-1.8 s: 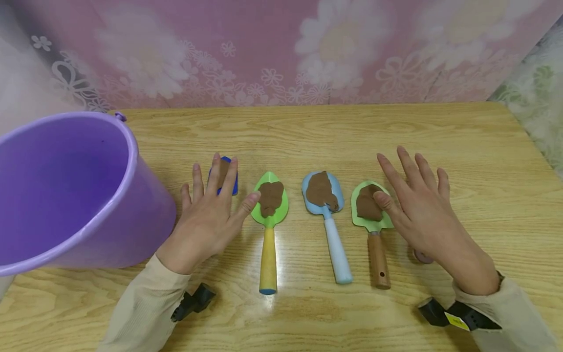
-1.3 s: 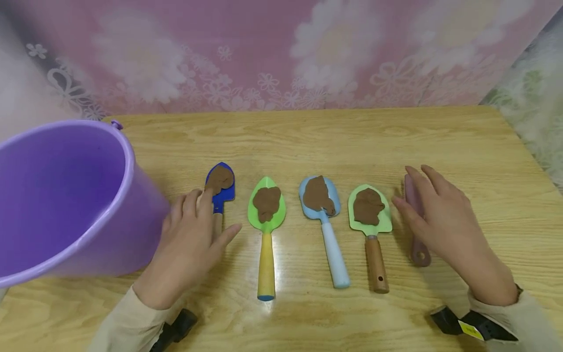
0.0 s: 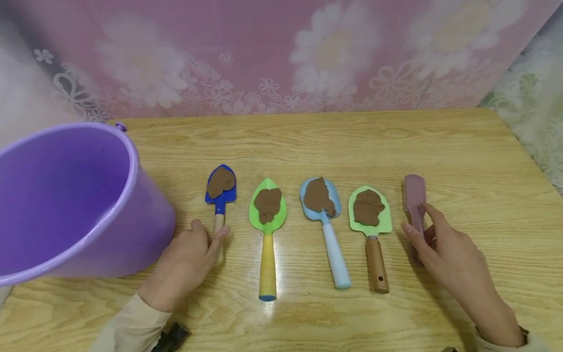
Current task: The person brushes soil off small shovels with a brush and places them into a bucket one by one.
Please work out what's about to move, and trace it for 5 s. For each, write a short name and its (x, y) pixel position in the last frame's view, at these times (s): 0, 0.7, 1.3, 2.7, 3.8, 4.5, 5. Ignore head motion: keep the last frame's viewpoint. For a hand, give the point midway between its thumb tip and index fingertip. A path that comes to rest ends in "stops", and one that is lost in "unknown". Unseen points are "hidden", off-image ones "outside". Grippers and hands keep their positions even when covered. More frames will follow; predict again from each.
dark blue shovel with wooden handle: (220, 209) (223, 199) (300, 195) (221, 253) (227, 250) (225, 253) (226, 257)
mauve scrub brush: (416, 217) (419, 217) (413, 191) (250, 263) (256, 253) (253, 255) (248, 262)
brown lump of soil: (221, 182) (229, 171) (321, 169) (227, 207) (225, 206) (221, 206) (221, 209)
left hand: (222, 235) (226, 220) (296, 216) (240, 270) (237, 279) stops
right hand: (420, 214) (425, 220) (419, 212) (272, 269) (276, 269) (275, 271) (273, 275)

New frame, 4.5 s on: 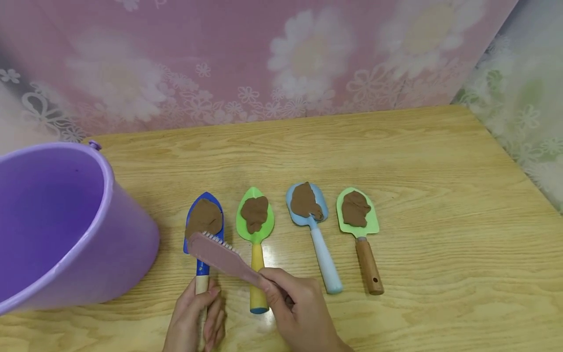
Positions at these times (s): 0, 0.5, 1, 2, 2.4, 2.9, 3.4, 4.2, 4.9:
mauve scrub brush: (236, 267) (230, 274) (230, 273) (223, 283) (225, 279) (231, 273) (237, 266) (238, 265) (242, 261)
right hand: (263, 281) (262, 285) (262, 284) (260, 292) (260, 293) (262, 289) (267, 284) (270, 282) (276, 274)

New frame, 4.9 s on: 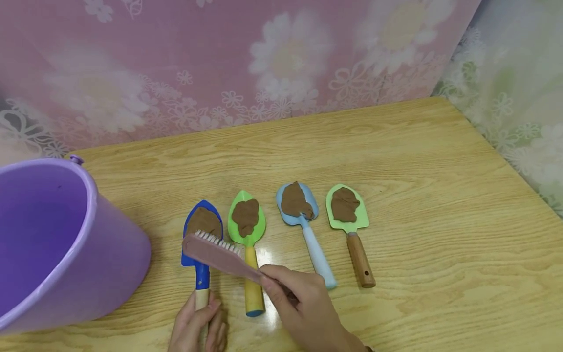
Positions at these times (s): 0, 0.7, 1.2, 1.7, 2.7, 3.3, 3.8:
dark blue shovel with wooden handle: (202, 277) (205, 277) (205, 277) (208, 278) (208, 279) (220, 264) (244, 229)
mauve scrub brush: (234, 265) (234, 264) (235, 264) (235, 263) (227, 274) (247, 247) (277, 212)
brown lump of soil: (204, 222) (207, 224) (207, 224) (211, 223) (210, 228) (225, 210) (258, 179)
left hand: (223, 305) (227, 306) (226, 306) (229, 308) (229, 306) (242, 292) (257, 260)
right hand: (269, 275) (266, 275) (262, 279) (262, 280) (260, 282) (279, 264) (308, 235)

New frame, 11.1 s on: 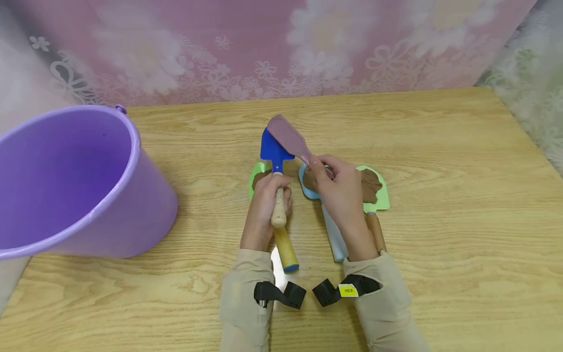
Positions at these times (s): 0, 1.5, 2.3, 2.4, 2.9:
dark blue shovel with wooden handle: (277, 168) (291, 166) stops
mauve scrub brush: (300, 150) (316, 165) (318, 169) (321, 165) (314, 172)
left hand: (293, 185) (304, 189) stops
right hand: (319, 163) (331, 175) (336, 176) stops

